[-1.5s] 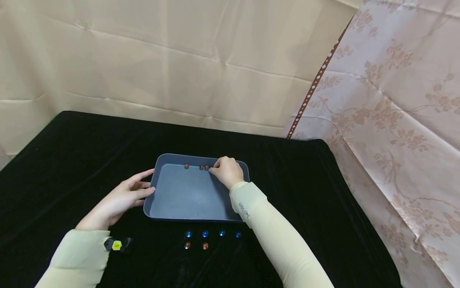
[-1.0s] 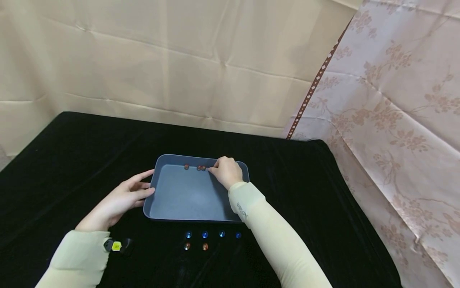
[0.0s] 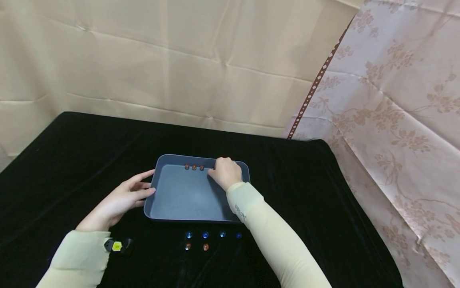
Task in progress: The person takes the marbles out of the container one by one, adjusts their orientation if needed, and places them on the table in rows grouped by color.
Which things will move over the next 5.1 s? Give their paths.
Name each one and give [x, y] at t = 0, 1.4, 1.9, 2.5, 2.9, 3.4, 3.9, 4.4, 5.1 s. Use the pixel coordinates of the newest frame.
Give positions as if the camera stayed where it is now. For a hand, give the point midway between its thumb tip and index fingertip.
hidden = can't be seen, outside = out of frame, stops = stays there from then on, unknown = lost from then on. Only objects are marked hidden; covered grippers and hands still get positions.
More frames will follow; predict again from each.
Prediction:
blue glass marble: hidden hidden hidden hidden [226, 172] [233, 180] [241, 189] [248, 202] [254, 218]
right hand: [215, 175] [214, 171] [217, 166] [223, 167] [226, 174] [234, 183] [242, 190] [248, 205] [254, 221]

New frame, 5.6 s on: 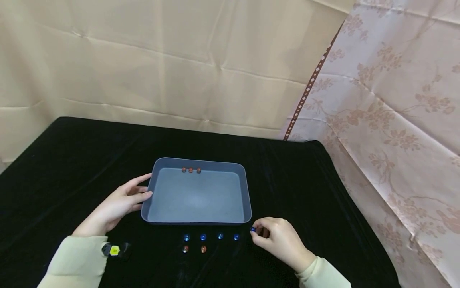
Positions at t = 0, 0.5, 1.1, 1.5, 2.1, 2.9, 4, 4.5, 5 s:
right hand: [253, 233] [253, 237] [253, 238] [253, 238] [254, 226] [238, 185] [207, 168] [205, 164] [202, 167]

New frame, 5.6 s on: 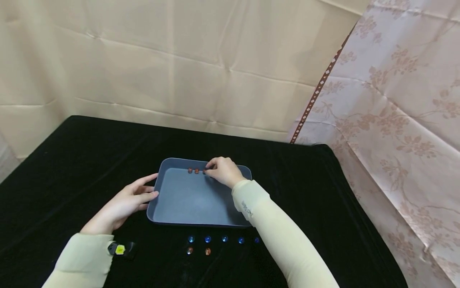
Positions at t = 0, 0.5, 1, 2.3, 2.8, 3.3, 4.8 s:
amber glass marble: [205, 171] [204, 170] [204, 170] [204, 173] [204, 179] [207, 190] [214, 225]
right hand: [207, 170] [204, 171] [203, 172] [204, 176] [204, 181] [206, 194] [214, 229]

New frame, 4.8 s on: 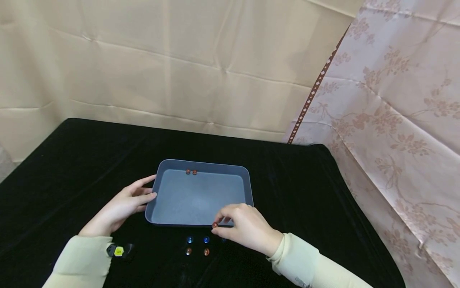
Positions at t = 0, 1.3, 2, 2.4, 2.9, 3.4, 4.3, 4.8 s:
amber glass marble: [215, 226] [229, 243] [226, 246] stops
right hand: [214, 230] [228, 248] [225, 251] [224, 252] [223, 252] [224, 252] [228, 217] [223, 199]

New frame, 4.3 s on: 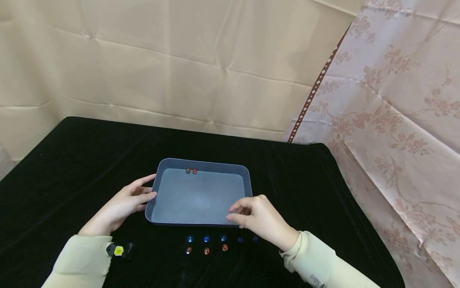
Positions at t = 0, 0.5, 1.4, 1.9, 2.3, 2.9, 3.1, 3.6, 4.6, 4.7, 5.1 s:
right hand: [228, 216] [223, 199] [218, 171] [212, 162] [209, 157] [199, 165] [196, 166] [195, 169] [194, 174] stops

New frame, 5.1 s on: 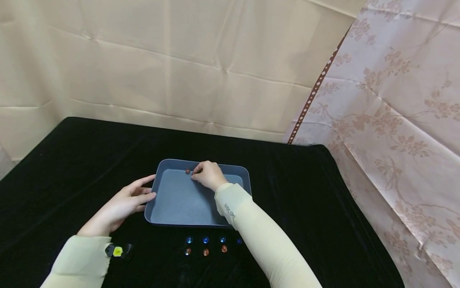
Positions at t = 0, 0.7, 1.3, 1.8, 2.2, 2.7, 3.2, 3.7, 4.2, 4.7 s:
amber glass marble: [194, 172] [195, 171] [196, 167] [199, 170] [202, 176] [206, 186] [212, 196] [219, 205] [226, 216] [233, 228]
right hand: [193, 176] [195, 173] [195, 170] [197, 173] [200, 178] [206, 187] [211, 197] [219, 207] [226, 217] [233, 231]

